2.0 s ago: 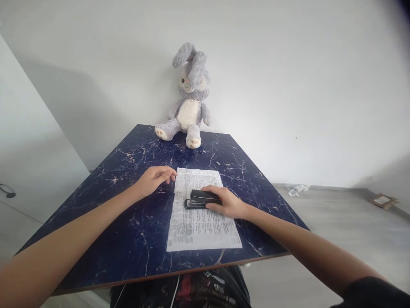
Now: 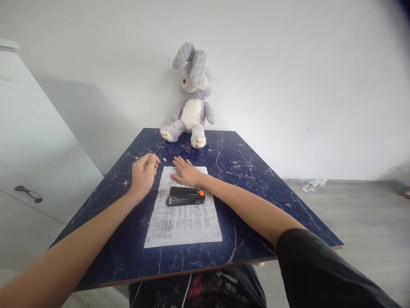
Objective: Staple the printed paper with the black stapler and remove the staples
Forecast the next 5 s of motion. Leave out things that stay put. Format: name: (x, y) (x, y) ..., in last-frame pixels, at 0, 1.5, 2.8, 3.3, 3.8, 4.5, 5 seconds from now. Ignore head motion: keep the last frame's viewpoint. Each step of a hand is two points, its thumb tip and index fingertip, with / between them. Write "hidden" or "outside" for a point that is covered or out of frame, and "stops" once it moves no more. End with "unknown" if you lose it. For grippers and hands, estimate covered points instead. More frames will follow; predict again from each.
printed paper sheet: (183, 208) (211, 202) (203, 204) (204, 208) (205, 211) (207, 214) (208, 215)
black stapler: (186, 197) (238, 163) (235, 180) (234, 180) (228, 178) (223, 179) (217, 181)
left hand: (154, 155)/(159, 164) (183, 178)/(186, 176) (185, 180)/(186, 172) (185, 184)/(187, 178) unknown
right hand: (170, 176)/(171, 162) (236, 160)/(240, 161) (233, 186)/(231, 181) (228, 182)/(229, 180) (220, 181)/(221, 181) (214, 174)/(222, 181) (208, 182)/(214, 182)

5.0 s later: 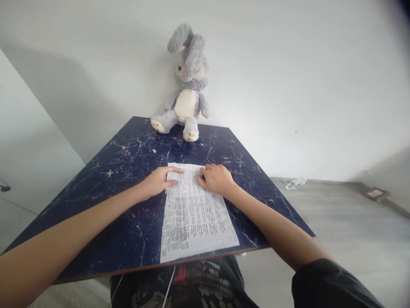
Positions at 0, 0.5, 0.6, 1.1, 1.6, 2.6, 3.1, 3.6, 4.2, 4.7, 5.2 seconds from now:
black stapler: (208, 176) (225, 174) (228, 167) (197, 189) (197, 192) (193, 184) (189, 182) (194, 185) stops
left hand: (178, 182)/(183, 174) (176, 184)/(182, 176) (176, 183)/(182, 176) (170, 175)/(181, 170) (173, 171)/(180, 173) (167, 164)/(174, 156) (185, 200)/(182, 202) (157, 159)/(158, 152) (156, 162)/(159, 157) stops
right hand: (199, 177)/(205, 177) (221, 179)/(223, 175) (224, 171)/(228, 169) (201, 191)/(192, 185) (205, 201)/(191, 187) (194, 190)/(191, 182) (193, 200)/(183, 200) (224, 158)/(223, 156) (225, 163)/(225, 159) stops

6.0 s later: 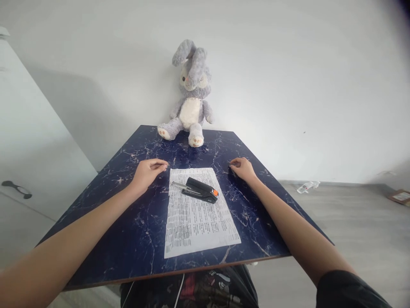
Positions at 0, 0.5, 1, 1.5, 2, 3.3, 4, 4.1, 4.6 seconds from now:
printed paper sheet: (199, 211) (199, 211) (199, 211) (199, 211) (199, 211) (225, 210) (178, 215) (187, 214) (204, 218)
black stapler: (201, 190) (201, 190) (201, 190) (201, 190) (197, 190) (182, 191) stops
small strip of staples: (166, 164) (183, 180) (182, 183) hidden hidden hidden hidden hidden hidden
small strip of staples: (231, 163) (230, 163) (230, 162) (204, 162) (166, 162) stops
left hand: (169, 166)/(168, 164) (181, 183)/(184, 179) (182, 187)/(185, 184) (173, 185)/(177, 184) (185, 188)/(186, 187) (170, 173)/(174, 177) (157, 164)/(162, 166) (164, 168)/(168, 171) (180, 181)/(181, 176)
right hand: (232, 165)/(231, 163) (232, 166)/(230, 164) (232, 166)/(229, 164) (222, 162)/(221, 165) (195, 197)/(200, 192) (208, 170)/(207, 162) (175, 171)/(177, 161) (184, 172)/(186, 162) (198, 174)/(198, 178)

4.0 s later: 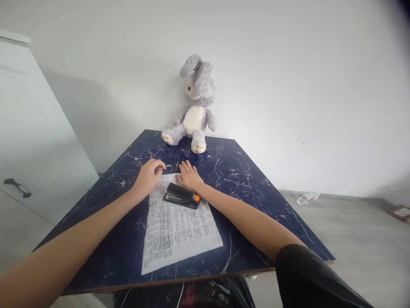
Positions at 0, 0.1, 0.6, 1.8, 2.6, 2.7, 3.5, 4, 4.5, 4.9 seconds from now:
printed paper sheet: (177, 221) (187, 221) (204, 226) (200, 215) (196, 213) stops
black stapler: (182, 196) (182, 196) (182, 196) (228, 182) (229, 185) (228, 185) (222, 188) (218, 190) (221, 190) (223, 190)
left hand: (160, 168)/(165, 170) (167, 173)/(170, 176) (182, 187)/(182, 182) (178, 177)/(180, 175) (179, 184)/(179, 174) stops
right hand: (176, 176)/(179, 166) (185, 177)/(187, 168) (200, 181)/(200, 184) (230, 186)/(223, 183) (220, 189)/(222, 188) (218, 189)/(221, 188) (212, 185)/(223, 190) (213, 185)/(219, 192) (212, 186)/(218, 195) (211, 186)/(216, 194)

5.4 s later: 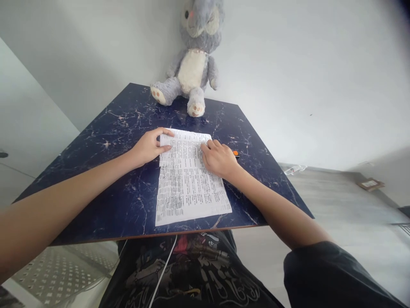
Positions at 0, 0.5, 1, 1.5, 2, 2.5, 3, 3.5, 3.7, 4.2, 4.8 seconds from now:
black stapler: (224, 153) (223, 156) (219, 136) (200, 158) (199, 159) (195, 147) (193, 147) (198, 148) (201, 150) (194, 164) (193, 165)
left hand: (174, 147)/(174, 137) (170, 148)/(175, 141) (180, 162)/(185, 154) (182, 163)/(184, 149) (181, 164)/(184, 150) (178, 141)/(181, 140) (178, 143)/(178, 146) (169, 143)/(169, 147) (161, 137)/(164, 136) (171, 148)/(175, 148) (184, 164)/(183, 160)
right hand: (204, 154)/(204, 153) (220, 164)/(219, 157) (217, 139)/(222, 139) (213, 162)/(202, 158) (206, 168)/(198, 160) (203, 151)/(191, 147) (199, 155)/(189, 153) (209, 153)/(198, 147) (207, 156)/(199, 150) (197, 170)/(194, 162) (194, 165)/(183, 162)

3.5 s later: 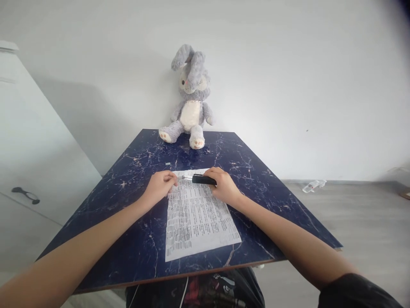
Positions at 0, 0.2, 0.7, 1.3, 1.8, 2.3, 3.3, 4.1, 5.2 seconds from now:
printed paper sheet: (199, 213) (199, 213) (199, 213) (199, 213) (199, 213) (199, 213) (199, 213) (211, 207) (204, 210)
black stapler: (203, 179) (206, 180) (201, 195) (200, 197) (203, 195) (203, 195) (203, 195) (213, 190) (205, 193)
small strip of staples: (168, 163) (168, 163) (168, 163) (168, 163) hidden hidden (174, 169) (189, 180) (192, 191)
left hand: (177, 178)/(177, 181) (169, 173)/(172, 172) (179, 182)/(182, 181) (191, 197)/(190, 193) (172, 171)/(174, 168) (164, 170)/(166, 171) (176, 172)/(176, 171) (186, 180)/(191, 180) (193, 194)/(194, 194)
right hand: (213, 183)/(202, 179) (212, 186)/(204, 181) (203, 202)/(200, 194) (200, 198)/(190, 196) (223, 165)/(219, 166) (230, 167)/(224, 161) (206, 192)/(197, 181) (214, 196)/(216, 192) (207, 200)/(209, 195)

